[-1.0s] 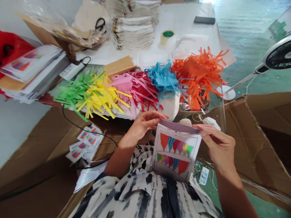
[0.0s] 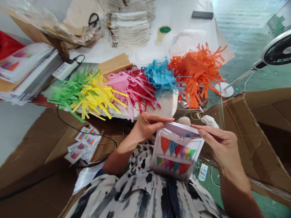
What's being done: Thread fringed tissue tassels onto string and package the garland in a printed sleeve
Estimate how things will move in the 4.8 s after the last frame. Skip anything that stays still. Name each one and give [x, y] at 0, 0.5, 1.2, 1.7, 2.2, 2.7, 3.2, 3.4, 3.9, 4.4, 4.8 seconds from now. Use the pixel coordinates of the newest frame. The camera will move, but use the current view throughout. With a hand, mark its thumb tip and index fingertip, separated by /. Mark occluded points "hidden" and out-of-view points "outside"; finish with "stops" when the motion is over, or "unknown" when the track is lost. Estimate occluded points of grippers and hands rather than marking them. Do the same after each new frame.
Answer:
printed tassel garland sleeve: [176, 151] [178, 151] [179, 151] [181, 152] [181, 151] [184, 150] stops
left hand: [165, 124]/[172, 120] [170, 132]/[174, 128] [171, 132]/[170, 131] [173, 134]/[172, 132] [172, 134]/[173, 132] [178, 131]/[180, 130] [180, 130]/[180, 131] [181, 131]/[180, 129] [185, 136]/[179, 121] [177, 135]/[172, 126] [176, 131]/[171, 126]
right hand: [197, 131]/[194, 126] [199, 132]/[196, 130] [204, 135]/[194, 130] [205, 136]/[196, 132] [207, 135]/[195, 129] [210, 136]/[200, 129] [209, 137]/[200, 131] [214, 142]/[203, 136] [210, 135]/[200, 130] [202, 132]/[194, 127] [198, 132]/[193, 130]

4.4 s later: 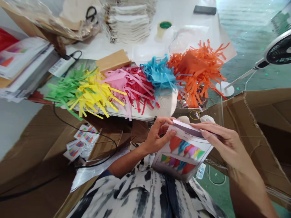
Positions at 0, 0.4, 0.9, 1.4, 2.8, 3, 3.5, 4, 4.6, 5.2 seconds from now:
printed tassel garland sleeve: [182, 151] [182, 153] [181, 153] [181, 153] [171, 151] [170, 150] [170, 149] [173, 150] [175, 151] [177, 150]
left hand: [175, 135]/[170, 126] [174, 132]/[169, 126] [172, 132]/[173, 127] [171, 132]/[173, 123] [174, 131]/[179, 127] [173, 130]/[180, 128] [175, 133]/[180, 125] [180, 126]/[181, 124] [183, 135]/[186, 128] [178, 129]/[184, 127]
right hand: [200, 133]/[192, 127] [196, 133]/[191, 131] [195, 132]/[190, 129] [195, 136]/[189, 134] [184, 138]/[183, 132] [185, 138]/[182, 131] [187, 140]/[193, 122] [192, 139]/[192, 125] [192, 133]/[186, 128] [197, 138]/[203, 128]

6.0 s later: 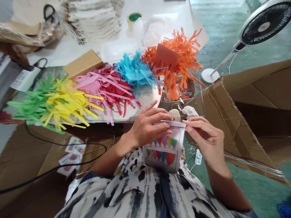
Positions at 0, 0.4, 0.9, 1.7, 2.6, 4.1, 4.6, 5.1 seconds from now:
printed tassel garland sleeve: [164, 148] [166, 148] [169, 145] [152, 134] [139, 107] [132, 121] stops
glossy tan sticker backing sheet: [83, 64] [83, 64] [83, 64] [83, 64] [78, 47] [189, 68] [208, 53] [214, 70]
left hand: [174, 134]/[170, 130] [178, 130]/[177, 129] [164, 132]/[167, 112] [133, 98]/[140, 92] [60, 50]/[67, 48] [159, 34]/[170, 45] [177, 58]/[180, 65] [176, 63]/[184, 68]
right hand: [186, 127]/[184, 124] [189, 130]/[185, 127] [188, 131]/[185, 127] [169, 100]/[168, 95] [137, 69]/[133, 56] [252, 37]/[257, 37] [249, 56]/[266, 41] [268, 49]/[266, 63]

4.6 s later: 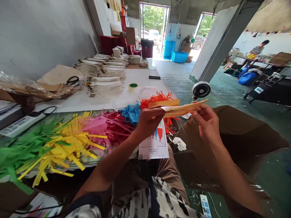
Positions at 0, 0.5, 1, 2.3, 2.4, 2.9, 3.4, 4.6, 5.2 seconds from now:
glossy tan sticker backing sheet: [178, 109] [183, 115] [181, 120] [170, 129] [169, 129] [168, 128] [170, 144] [160, 156] [130, 106]
left hand: [167, 113]/[169, 115] [166, 114]/[170, 115] [170, 116]/[168, 113] [172, 121]/[171, 108] [171, 121]/[171, 108] [166, 115]/[163, 103] [171, 122]/[174, 123] [166, 129]/[165, 133] [115, 100]/[117, 99]
right hand: [192, 112]/[196, 106] [199, 108]/[202, 112] [203, 106]/[196, 111] [179, 120]/[176, 116] [179, 120]/[175, 117] [180, 122]/[180, 117] [178, 125]/[176, 122] [174, 133]/[171, 133] [178, 126]/[184, 124]

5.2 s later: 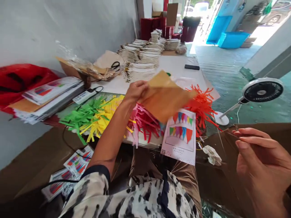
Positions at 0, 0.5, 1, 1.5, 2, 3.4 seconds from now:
printed tassel garland sleeve: [180, 136] [180, 136] [180, 136] [180, 136] [180, 135] [192, 194]
glossy tan sticker backing sheet: [165, 97] [133, 95] stops
small clear sealing sticker: [231, 131] [207, 129] [215, 131] [194, 129] [189, 129] hidden
left hand: [150, 88]/[151, 87] [124, 98]/[121, 96] [129, 86]/[130, 81] [175, 122]/[170, 118] [185, 120]/[181, 109] [203, 182]/[206, 168]
right hand: [231, 140]/[245, 141] [208, 136]/[216, 133] [215, 135]/[222, 133] [203, 134]/[204, 131] [191, 136]/[194, 134] [208, 176]/[225, 175]

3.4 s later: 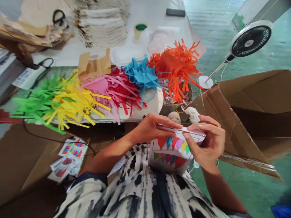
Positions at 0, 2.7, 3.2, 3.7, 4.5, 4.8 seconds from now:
left hand: [179, 139]/[183, 127] [135, 97]/[138, 96] [120, 90]/[121, 92] [119, 59]/[122, 61] [158, 60]/[162, 59] [158, 64]/[162, 65]

